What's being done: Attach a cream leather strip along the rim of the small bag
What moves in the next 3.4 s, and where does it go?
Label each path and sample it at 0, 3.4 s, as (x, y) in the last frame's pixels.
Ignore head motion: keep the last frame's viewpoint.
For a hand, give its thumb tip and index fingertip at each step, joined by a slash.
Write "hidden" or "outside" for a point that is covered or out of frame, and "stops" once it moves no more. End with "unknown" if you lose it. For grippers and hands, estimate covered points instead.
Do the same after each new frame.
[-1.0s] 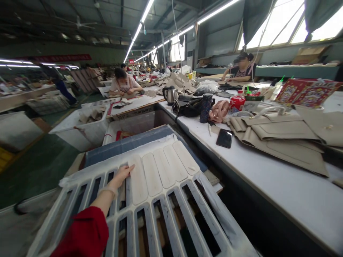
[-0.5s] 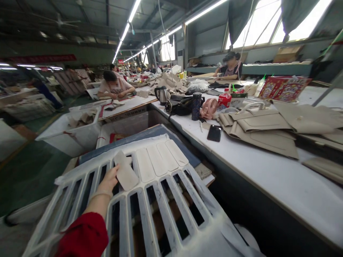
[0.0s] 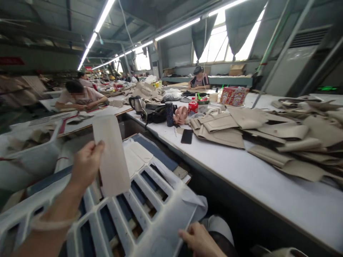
right hand: (179, 226)/(185, 237) outside

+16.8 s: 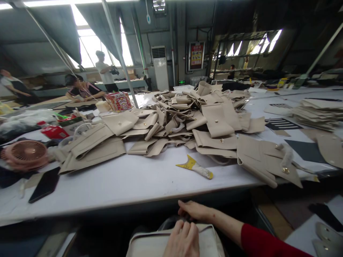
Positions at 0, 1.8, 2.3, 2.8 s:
cream leather strip: (171, 246) outside outside (156, 251)
small beige leather bag: (176, 244) outside (150, 254) (155, 246)
right hand: (176, 202)/(178, 216) (121, 247)/(118, 248) (164, 242)/(158, 228) (179, 233)/(173, 229)

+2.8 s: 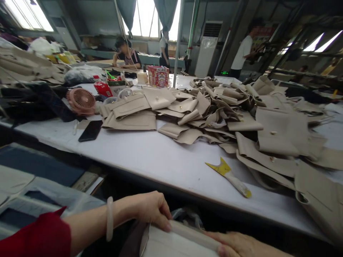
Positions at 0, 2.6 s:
cream leather strip: (180, 247) outside
small beige leather bag: (180, 241) outside
left hand: (169, 233)/(172, 223) outside
right hand: (215, 250)/(200, 234) outside

